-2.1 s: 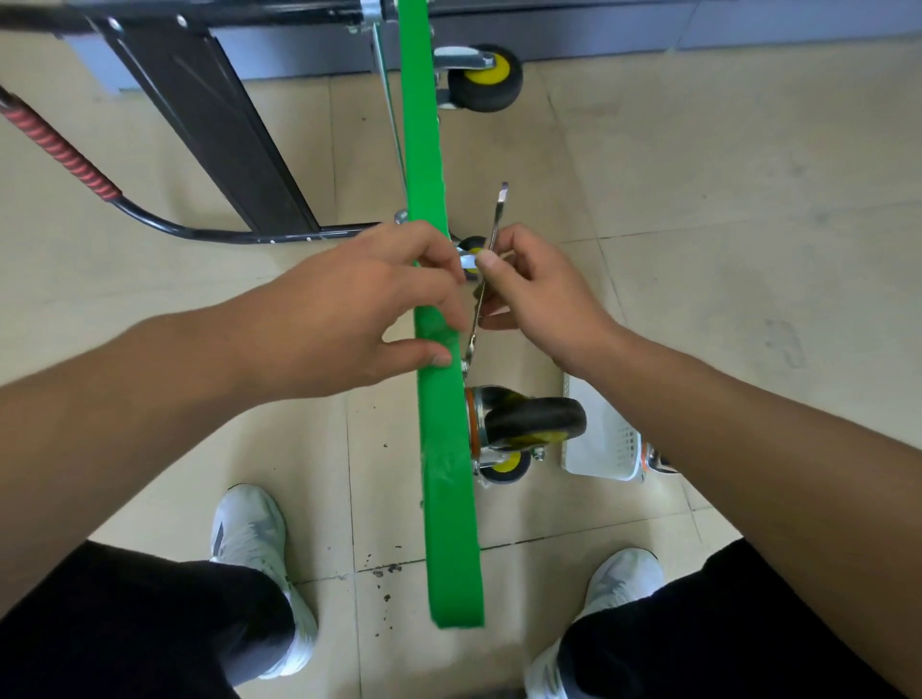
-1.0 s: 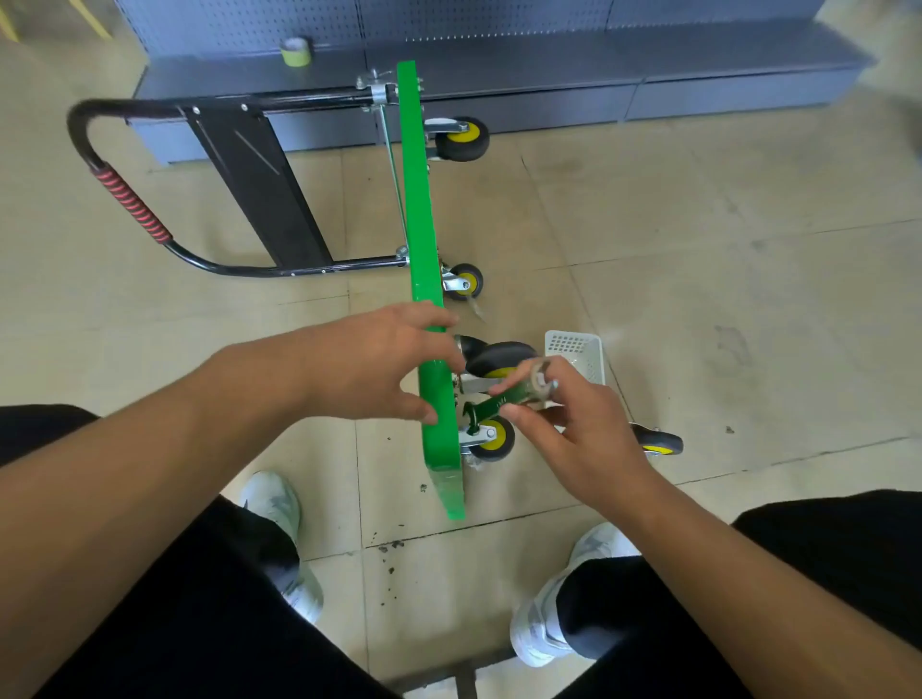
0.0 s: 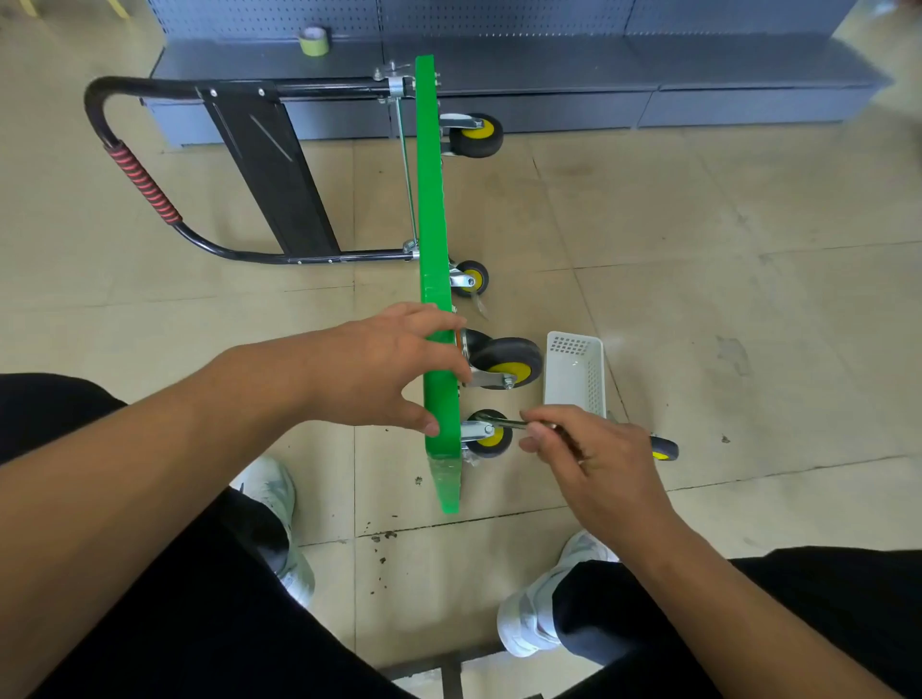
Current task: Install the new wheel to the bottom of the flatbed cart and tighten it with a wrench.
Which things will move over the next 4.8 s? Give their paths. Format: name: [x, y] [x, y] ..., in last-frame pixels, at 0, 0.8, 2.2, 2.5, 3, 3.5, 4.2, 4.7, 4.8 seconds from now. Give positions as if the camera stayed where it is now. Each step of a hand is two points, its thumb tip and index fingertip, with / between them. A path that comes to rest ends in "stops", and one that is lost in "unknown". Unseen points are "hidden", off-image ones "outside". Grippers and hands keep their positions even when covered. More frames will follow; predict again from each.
silver combination wrench: [521, 425] [546, 386] [526, 406] [514, 427] [499, 479] [486, 463] [469, 434] [464, 451] [467, 460]
left hand: [441, 427]/[475, 376] [442, 420]/[474, 378] [443, 423]/[475, 378] [444, 425]/[476, 380] [441, 410]/[473, 364] stops
right hand: [538, 420]/[526, 416] [593, 426]/[573, 407] [529, 409]/[496, 396] [509, 428]/[490, 413] [486, 461]/[473, 463] [477, 451]/[469, 446] [468, 435]/[460, 422] [460, 439]/[454, 422] [461, 442]/[455, 418]

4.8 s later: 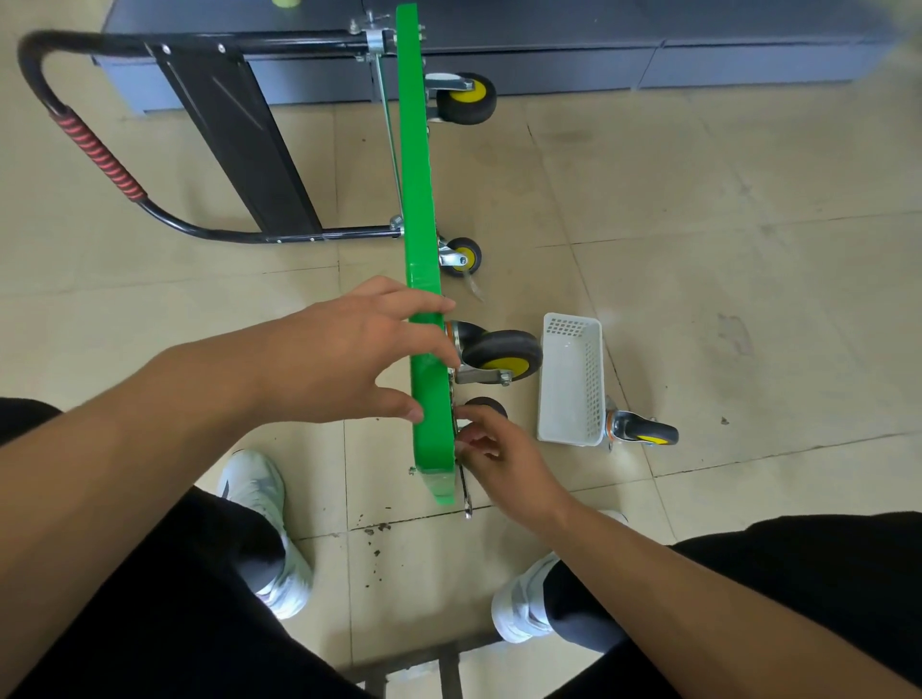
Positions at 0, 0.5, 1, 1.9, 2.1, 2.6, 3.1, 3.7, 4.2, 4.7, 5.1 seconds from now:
silver combination wrench: [461, 461] [478, 461] [468, 486] [471, 443] [469, 441] [463, 428] [462, 422] [462, 411] [462, 421] [461, 419] [462, 427]
right hand: [455, 442]/[448, 416] [463, 422]/[452, 426] [462, 453]/[452, 449] [465, 444]/[462, 426] [468, 437]/[460, 420] [462, 418]/[451, 402] [465, 421]/[454, 407] [462, 405]/[452, 394] [464, 419]/[456, 405] [461, 414]/[455, 401] [461, 422]/[452, 405]

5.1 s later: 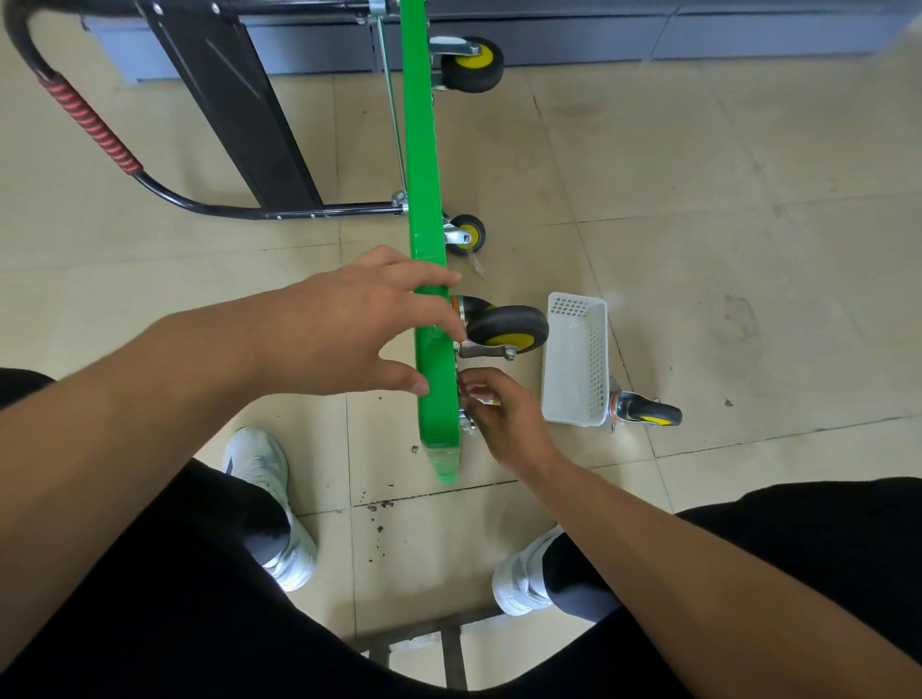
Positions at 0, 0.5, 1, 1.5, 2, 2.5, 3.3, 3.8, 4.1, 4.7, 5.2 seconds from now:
silver combination wrench: [465, 404] [471, 443] [473, 428] [487, 439] [471, 393] [470, 415] [470, 455] [476, 408] [484, 423] [481, 445] [472, 386]
right hand: [464, 399]/[456, 381] [466, 421]/[457, 410] [453, 391]/[442, 395] [478, 431]/[475, 419] [476, 393]/[463, 381] [469, 388]/[460, 377] [465, 416]/[457, 404] [453, 374]/[440, 379] [457, 389]/[440, 394] [472, 435]/[471, 424] [475, 390]/[468, 381]

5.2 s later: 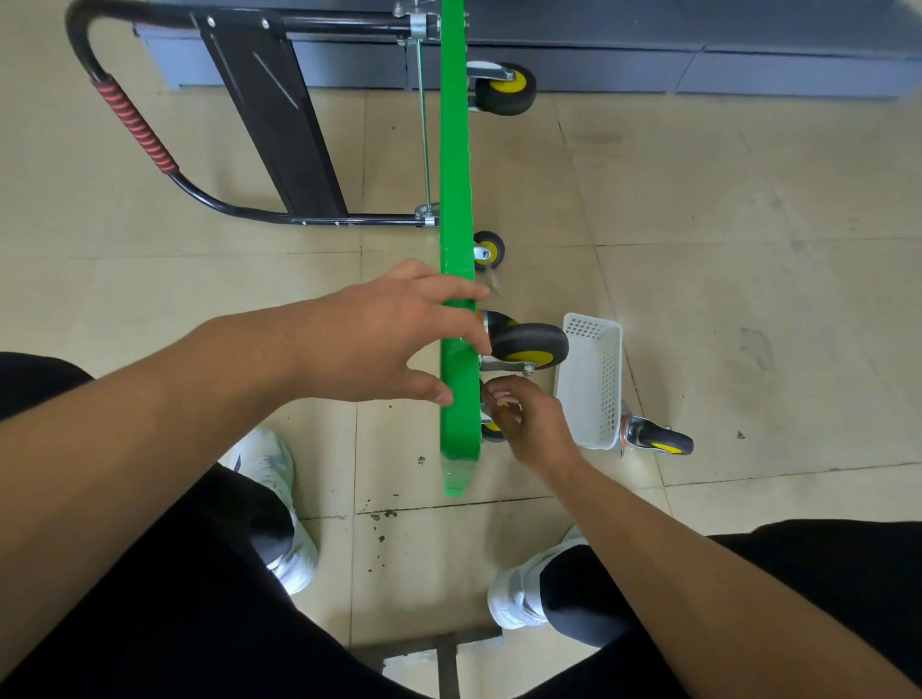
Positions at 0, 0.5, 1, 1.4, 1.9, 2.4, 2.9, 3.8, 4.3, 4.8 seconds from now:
silver combination wrench: [487, 401] hidden hidden hidden [487, 475] [496, 438] [502, 464] [490, 407] [491, 394] hidden
right hand: [490, 405]/[483, 395] [480, 396]/[471, 388] [481, 396]/[471, 384] [475, 410]/[468, 393] [482, 430]/[471, 421] [477, 401]/[461, 404] [478, 417]/[465, 424] [490, 411]/[480, 397] [482, 395]/[474, 381] [479, 399]/[471, 379]

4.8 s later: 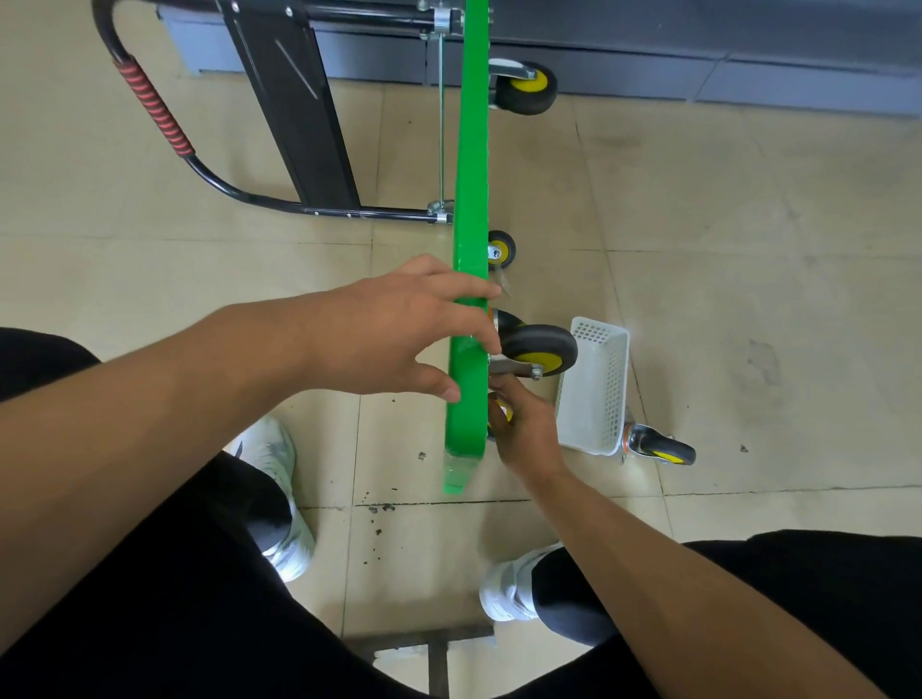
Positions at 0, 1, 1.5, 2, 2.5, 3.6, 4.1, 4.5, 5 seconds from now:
silver combination wrench: hidden hidden hidden [489, 430] [492, 474] [505, 470] [500, 420] [494, 403] hidden
right hand: [483, 398]/[477, 378] [489, 397]/[481, 385] [479, 412]/[476, 393] [484, 412]/[478, 396] [485, 414]/[476, 420] [499, 460]/[495, 456] [505, 434]/[500, 416] [498, 410]/[489, 396] [493, 401]/[487, 388]

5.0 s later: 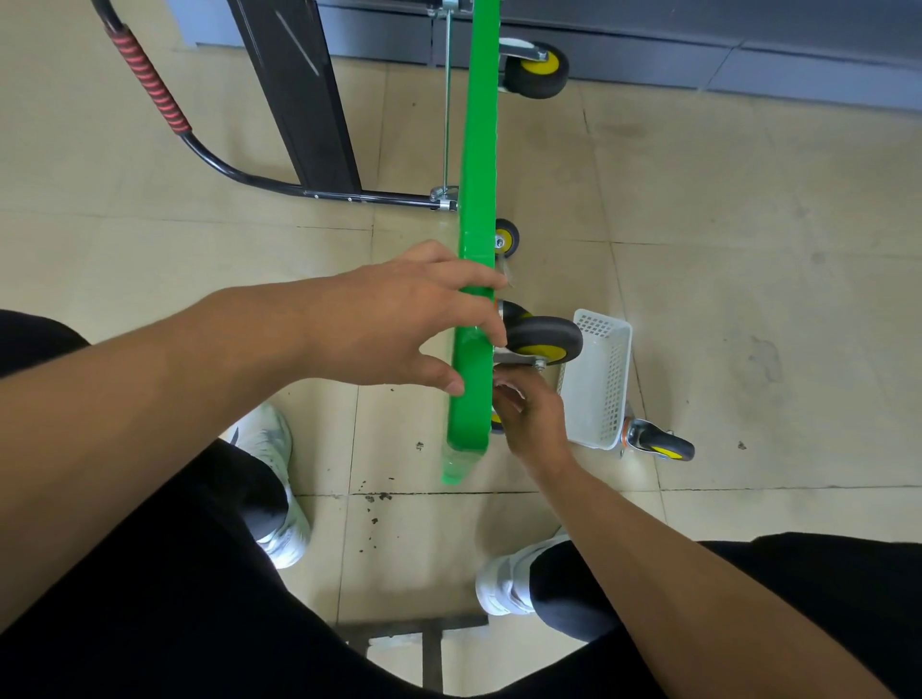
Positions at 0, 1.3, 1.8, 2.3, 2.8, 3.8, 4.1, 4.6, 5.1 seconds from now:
silver combination wrench: hidden hidden [500, 402] [502, 390] [502, 399] [491, 392] [490, 426] [492, 463] [499, 466]
right hand: [495, 393]/[489, 380] [483, 379]/[480, 362] [478, 392]/[474, 379] [487, 390]/[477, 373] [504, 411]/[495, 382] [487, 388]/[484, 367] [485, 403]/[480, 379] [484, 432]/[482, 430] [487, 465]/[486, 464]

